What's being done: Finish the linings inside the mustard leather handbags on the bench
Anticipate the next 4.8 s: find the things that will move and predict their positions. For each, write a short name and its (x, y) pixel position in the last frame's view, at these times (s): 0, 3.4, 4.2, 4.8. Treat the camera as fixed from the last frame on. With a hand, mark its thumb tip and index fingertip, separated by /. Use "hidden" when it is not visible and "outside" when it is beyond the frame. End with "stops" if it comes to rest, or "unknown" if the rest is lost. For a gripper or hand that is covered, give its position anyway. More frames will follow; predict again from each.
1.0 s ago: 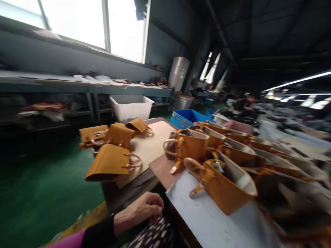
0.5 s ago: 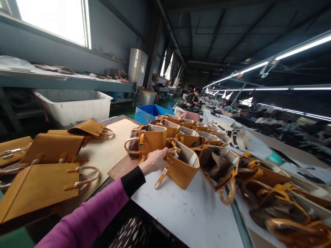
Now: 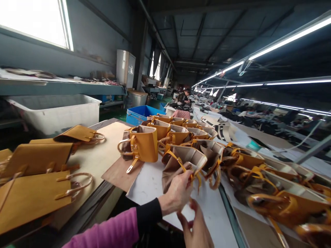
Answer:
mustard leather handbag with brown lining: (182, 167) (199, 195) (203, 205) (204, 205)
left hand: (188, 188)/(194, 180) (185, 195)/(176, 167) (181, 171)/(185, 173) (204, 190)/(203, 171)
right hand: (186, 209)/(192, 199) (212, 201)/(218, 197) (232, 216)/(223, 202) (224, 208)/(217, 195)

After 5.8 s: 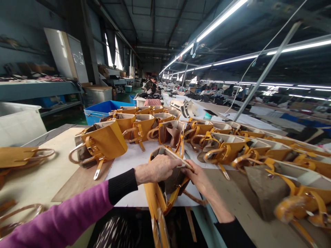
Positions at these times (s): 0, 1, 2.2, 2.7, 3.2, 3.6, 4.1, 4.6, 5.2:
mustard leather handbag with brown lining: (168, 183) (164, 182) (163, 178) (162, 178) (162, 178) (162, 177) (163, 180) (164, 183) (165, 183)
left hand: (170, 170)/(180, 168) (166, 162)/(166, 165) (164, 154)/(165, 157) (164, 153)/(164, 157) (164, 152)/(165, 156) (163, 153)/(165, 157) (163, 156)/(164, 156) (165, 168)/(166, 161) (165, 161)/(164, 163)
right hand: (182, 169)/(180, 166) (181, 168)/(178, 165) (179, 160)/(178, 163) (178, 160)/(177, 159) (178, 158)/(176, 159) (178, 156)/(175, 156) (178, 158)/(177, 164) (184, 165)/(185, 172) (183, 165)/(184, 172)

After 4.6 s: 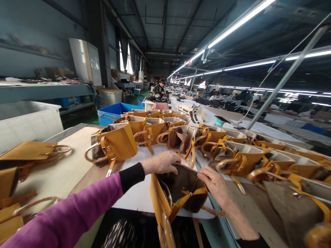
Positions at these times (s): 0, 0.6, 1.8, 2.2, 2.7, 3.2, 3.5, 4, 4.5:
mustard leather handbag with brown lining: (177, 191) (178, 191) (183, 201) (190, 198) (193, 198) stops
left hand: (178, 175)/(179, 167) (178, 168)/(177, 169) (178, 179)/(180, 165) (175, 159)/(180, 161) (182, 163)/(190, 164) (185, 163)/(188, 166) (185, 161)/(187, 164) (183, 159)/(186, 162) (182, 159)/(187, 157)
right hand: (198, 173)/(199, 182) (198, 173)/(198, 181) (194, 170)/(192, 171) (200, 175)/(201, 181) (202, 173)/(204, 178) (202, 173)/(204, 178) (202, 174)/(205, 179) (196, 166)/(194, 165) (191, 163)/(188, 163)

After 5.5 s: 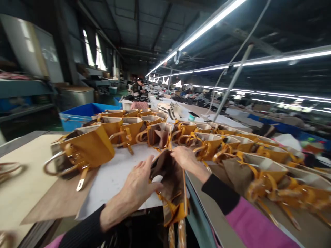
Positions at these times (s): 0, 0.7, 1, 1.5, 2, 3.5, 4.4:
mustard leather handbag with brown lining: (171, 180) (155, 181) (156, 180) (157, 179) (160, 181) (157, 181) (152, 181)
left hand: (157, 181)/(153, 158) (139, 169)/(139, 167) (140, 164)/(141, 165) (140, 161)/(144, 162) (158, 168)/(161, 161) (156, 161)/(153, 164) (139, 161)/(140, 164)
right hand: (171, 156)/(173, 159) (173, 164)/(176, 171) (172, 164)/(177, 171) (172, 164)/(176, 172) (171, 165)/(175, 173) (168, 161)/(169, 166) (151, 161)/(153, 162)

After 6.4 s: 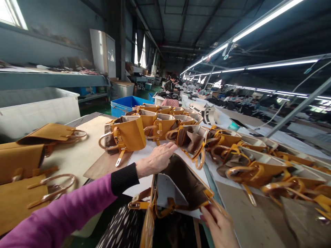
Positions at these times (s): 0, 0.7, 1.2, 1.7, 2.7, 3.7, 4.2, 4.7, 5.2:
mustard leather handbag with brown lining: (178, 186) (178, 184) (177, 181) (177, 180) (176, 179) (175, 179) (177, 183) (180, 182) (179, 190)
left hand: (166, 158)/(175, 154) (177, 159)/(176, 160) (176, 157)/(177, 160) (177, 156)/(176, 159) (177, 153)/(177, 158) (172, 155)/(168, 159) (174, 155)/(173, 156) (175, 156)/(170, 157) (177, 156)/(175, 158)
right hand: (204, 207)/(201, 207) (200, 181)/(199, 178) (198, 173)/(198, 165) (198, 166)/(198, 167) (189, 158)/(186, 161) (178, 154)/(175, 155) (181, 155)/(178, 157) (208, 179)/(209, 183) (208, 193)/(212, 210)

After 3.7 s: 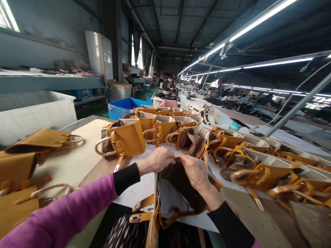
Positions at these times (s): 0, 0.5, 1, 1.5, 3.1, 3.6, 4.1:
mustard leather handbag with brown lining: (178, 189) (181, 193) (184, 191) (184, 202) (184, 199) (183, 195) (182, 193)
left hand: (174, 162)/(170, 166) (176, 162)/(176, 163) (177, 163)/(172, 164) (180, 162)/(178, 165) (170, 165)/(169, 166) (165, 164)/(170, 162) (172, 163)/(175, 165)
right hand: (181, 160)/(178, 161) (183, 161)/(181, 164) (214, 187)/(215, 191) (217, 206)/(221, 225) (196, 172)/(195, 167) (197, 170)/(198, 176) (200, 173)/(200, 180)

